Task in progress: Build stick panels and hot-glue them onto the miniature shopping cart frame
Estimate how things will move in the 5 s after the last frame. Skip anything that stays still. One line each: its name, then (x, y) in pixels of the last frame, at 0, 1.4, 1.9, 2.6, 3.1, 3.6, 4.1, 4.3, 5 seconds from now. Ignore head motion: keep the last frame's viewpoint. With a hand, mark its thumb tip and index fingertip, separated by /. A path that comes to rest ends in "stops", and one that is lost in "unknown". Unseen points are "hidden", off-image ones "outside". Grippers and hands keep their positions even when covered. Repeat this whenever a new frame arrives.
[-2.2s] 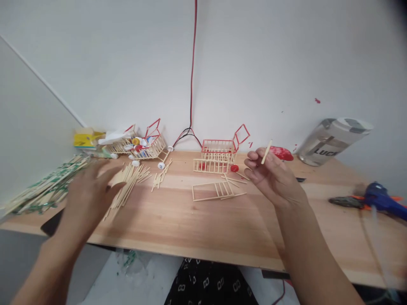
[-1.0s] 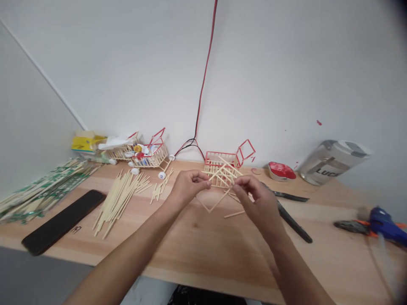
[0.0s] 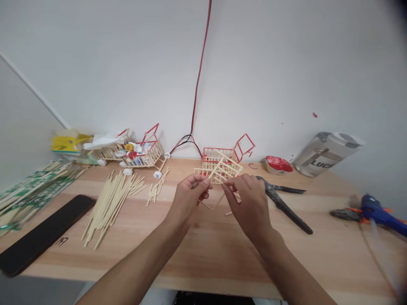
right hand: (225, 185)/(226, 187) (221, 185)/(225, 191) (221, 186)/(224, 191) (221, 187)/(223, 189) (222, 186)/(224, 187) (236, 176)/(231, 174) (218, 188)/(214, 184) (219, 187)/(216, 184) (219, 185)/(218, 187)

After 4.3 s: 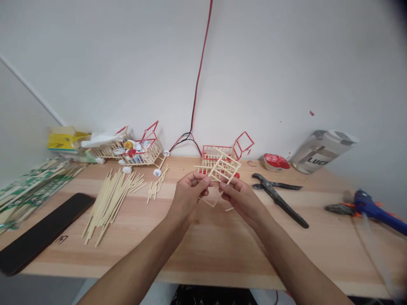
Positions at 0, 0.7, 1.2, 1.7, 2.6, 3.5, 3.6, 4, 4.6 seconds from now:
short wooden stick: hidden hidden hidden hidden hidden (133, 197) (163, 186) (204, 164) (205, 173)
left hand: (213, 178)/(207, 181) (213, 178)/(207, 179) (199, 171)/(198, 171) (203, 173)/(203, 172) (193, 168)/(192, 176) (140, 205)/(140, 192) (168, 193)/(164, 181) (206, 157)/(207, 168) (205, 165)/(208, 168)
right hand: (220, 183)/(216, 181) (219, 181)/(219, 184) (222, 181)/(223, 185) (223, 182)/(222, 183) (226, 181)/(226, 185) (229, 181)/(227, 184) (228, 181)/(227, 184) (228, 180)/(224, 181) (224, 180)/(224, 185)

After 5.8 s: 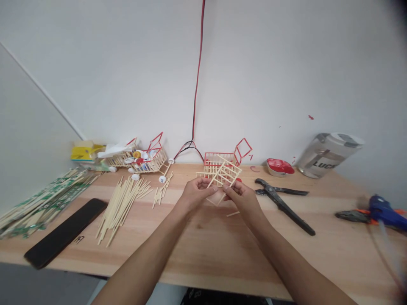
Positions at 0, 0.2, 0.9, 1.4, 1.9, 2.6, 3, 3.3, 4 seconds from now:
left hand: (221, 189)/(215, 184) (222, 190)/(216, 184) (221, 187)/(215, 187) (221, 186)/(217, 189) (221, 185)/(216, 190) (212, 183)/(211, 183) (212, 184)/(210, 189) (211, 184)/(208, 190) (209, 184)/(207, 190)

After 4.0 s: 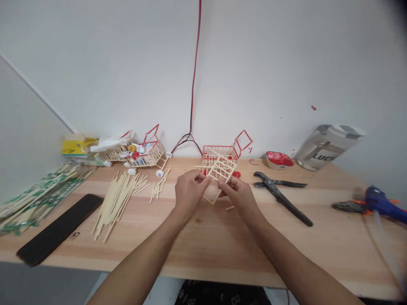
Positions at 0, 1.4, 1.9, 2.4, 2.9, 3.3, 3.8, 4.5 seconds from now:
left hand: (208, 177)/(205, 184) (217, 177)/(212, 183) (216, 178)/(213, 182) (216, 178)/(213, 184) (216, 178)/(213, 185) (211, 176)/(209, 176) (207, 177)/(210, 179) (205, 174)/(207, 175)

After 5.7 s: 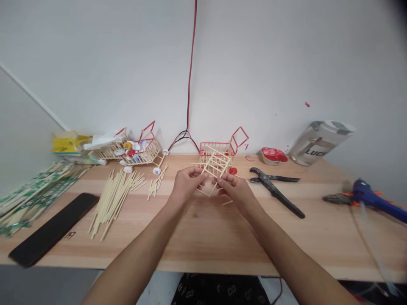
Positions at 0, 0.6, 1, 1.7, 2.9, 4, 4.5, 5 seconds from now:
blue hot glue gun: (370, 195) (370, 195) (370, 195) (370, 195) (365, 193) (374, 182) (249, 193) (246, 196)
left hand: (210, 173)/(207, 174) (213, 175)/(208, 180) (215, 174)/(211, 182) (214, 174)/(209, 181) (214, 174)/(208, 180) (219, 178)/(212, 186) (216, 181)/(209, 187) (213, 181)/(209, 188)
right hand: (216, 180)/(214, 181) (214, 180)/(213, 184) (213, 181)/(213, 184) (212, 182)/(212, 187) (357, 188)/(364, 180) (338, 193)/(331, 187) (245, 200)/(242, 210) (241, 201)/(240, 213)

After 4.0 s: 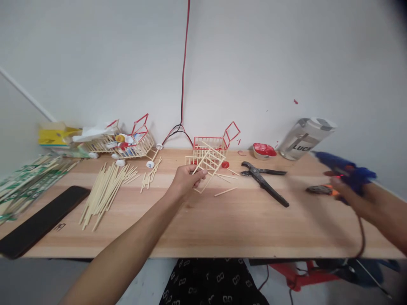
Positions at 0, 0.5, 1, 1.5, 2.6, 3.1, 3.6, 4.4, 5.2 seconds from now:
blue hot glue gun: (348, 172) (238, 183) (236, 186) (234, 186) (235, 186) hidden hidden (239, 183) (235, 185)
right hand: (318, 182)/(313, 178) (235, 190)/(233, 200) (231, 192)/(230, 203) (230, 192)/(232, 205) (231, 192)/(235, 206) unknown

